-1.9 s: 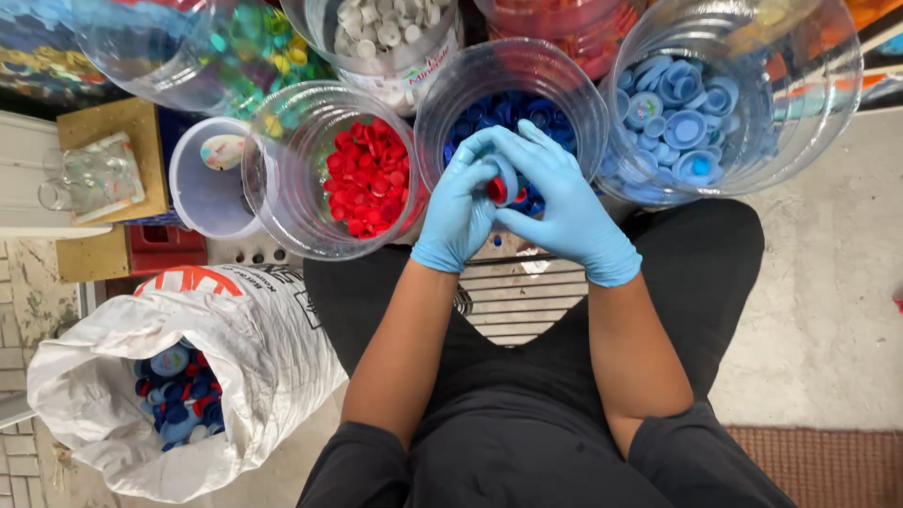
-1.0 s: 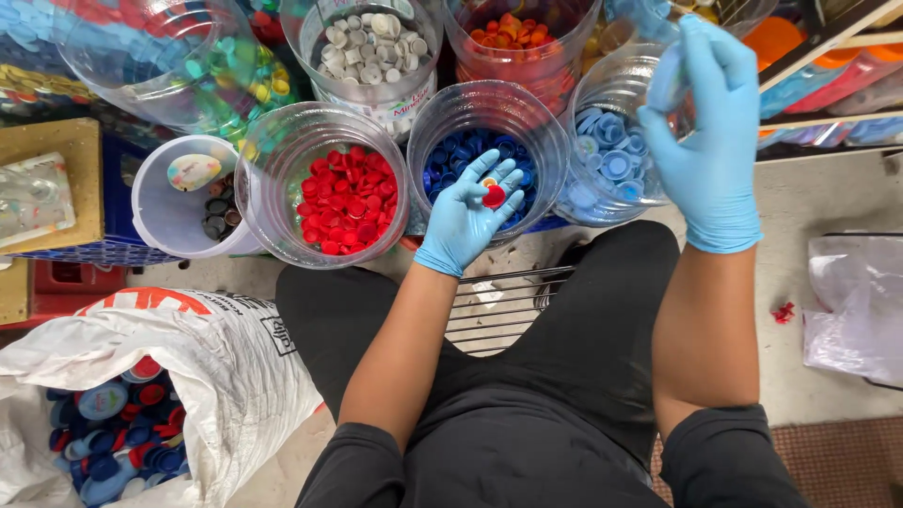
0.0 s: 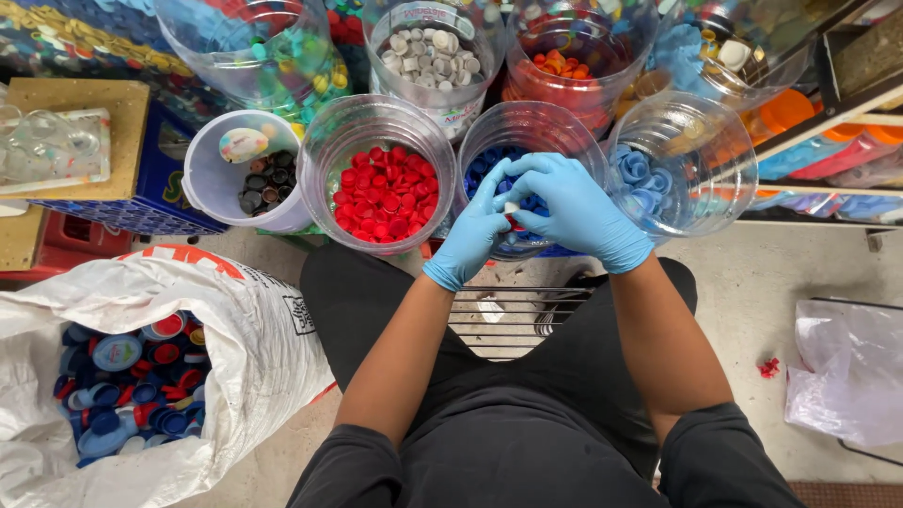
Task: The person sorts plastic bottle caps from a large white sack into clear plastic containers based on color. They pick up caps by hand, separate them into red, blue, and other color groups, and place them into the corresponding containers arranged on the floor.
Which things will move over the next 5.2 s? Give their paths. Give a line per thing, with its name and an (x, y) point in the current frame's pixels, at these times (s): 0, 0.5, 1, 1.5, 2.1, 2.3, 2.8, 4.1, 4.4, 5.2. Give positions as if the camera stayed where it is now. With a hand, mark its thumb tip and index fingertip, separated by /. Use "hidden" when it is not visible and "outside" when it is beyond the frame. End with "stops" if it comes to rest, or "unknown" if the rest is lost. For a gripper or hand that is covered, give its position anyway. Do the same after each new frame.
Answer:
small white cap: (511, 207) (495, 20) hidden hidden hidden hidden hidden hidden hidden hidden
red bottle cap: (509, 223) (475, 236) (450, 212) (353, 128) hidden hidden hidden hidden hidden hidden
handful of mostly blue caps: hidden hidden hidden hidden hidden hidden hidden (112, 370) (108, 369) (400, 185)
red bottle cap: hidden hidden hidden hidden hidden hidden hidden hidden (81, 378) (389, 186)
left hand: (510, 227)/(508, 162) (490, 235)/(491, 210) (448, 203)/(455, 188) (359, 135)/(356, 104) (257, 235)/(247, 213) (170, 321)/(166, 304) (219, 359)/(196, 333) (105, 353)/(109, 344) (102, 361)/(100, 343) (417, 184)/(418, 180)
right hand: (512, 215)/(515, 202) (498, 19)/(502, 23) (481, 39)/(474, 19) (465, 115)/(451, 91) (479, 243)/(453, 240) (467, 296)/(443, 301) (457, 279)/(446, 284) (474, 270)/(467, 269) (474, 271)/(468, 270) (473, 288)/(473, 282)

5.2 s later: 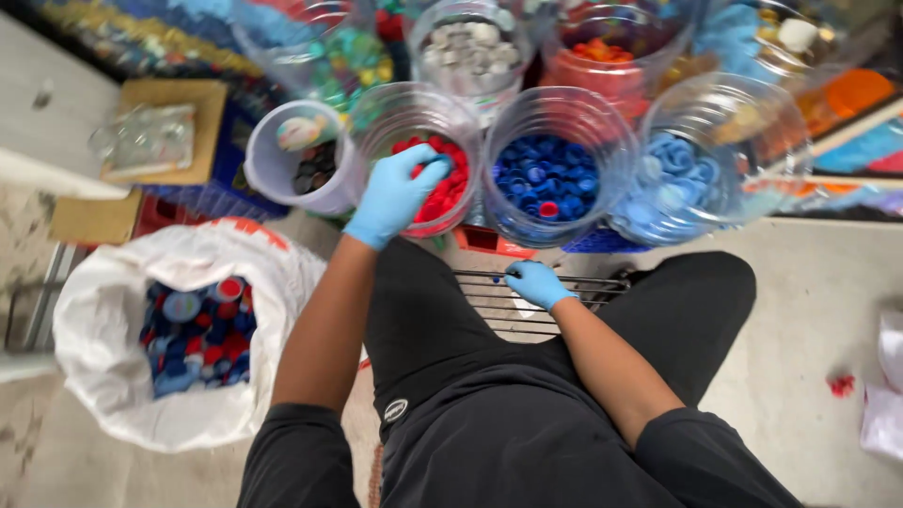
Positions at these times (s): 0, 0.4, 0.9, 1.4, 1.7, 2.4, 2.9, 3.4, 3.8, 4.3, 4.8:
handful of mostly blue caps: (427, 169) (542, 137) (512, 140) (515, 139) (529, 134) (538, 155) (541, 166) hidden hidden hidden hidden
gold bottle cap: hidden hidden hidden hidden hidden (540, 148) (556, 157) (631, 147) (617, 153) (584, 157) (594, 146)
red bottle cap: (418, 171) (528, 132) (510, 127) (507, 110) (517, 104) (532, 138) (538, 155) (558, 128) (570, 165) (515, 176) (507, 222)
left hand: (444, 169)/(445, 165) (555, 140)/(536, 144) (532, 90)/(528, 124) (546, 111)/(519, 115) (557, 99)/(529, 112) (554, 99)/(549, 120) (552, 123)/(555, 137) (583, 114)/(585, 130) (599, 155)/(609, 146) (536, 163)/(546, 159) (520, 205)/(525, 179)
right hand: (504, 277)/(505, 272) (505, 282)/(505, 276) (504, 283)/(502, 278) (486, 262)/(471, 252) (505, 253)/(487, 243) (550, 178)/(562, 145) (563, 162)/(571, 148) (644, 149)/(644, 134) (602, 164)/(619, 137) (569, 170)/(584, 143) (593, 151)/(594, 132)

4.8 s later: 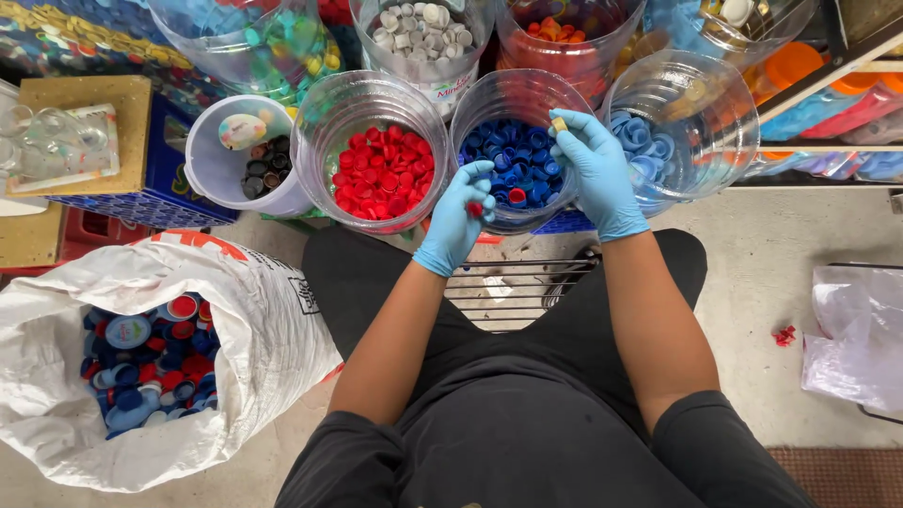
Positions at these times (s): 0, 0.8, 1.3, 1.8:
gold bottle cap: (559, 126) (644, 52) hidden hidden
red bottle cap: (476, 209) (466, 200) (472, 197) (482, 159)
left hand: (488, 190)/(490, 163) (485, 205)/(483, 189) (479, 193)/(488, 185) (474, 147)/(500, 138)
right hand: (558, 131)/(557, 112) (646, 63)/(656, 46) unknown

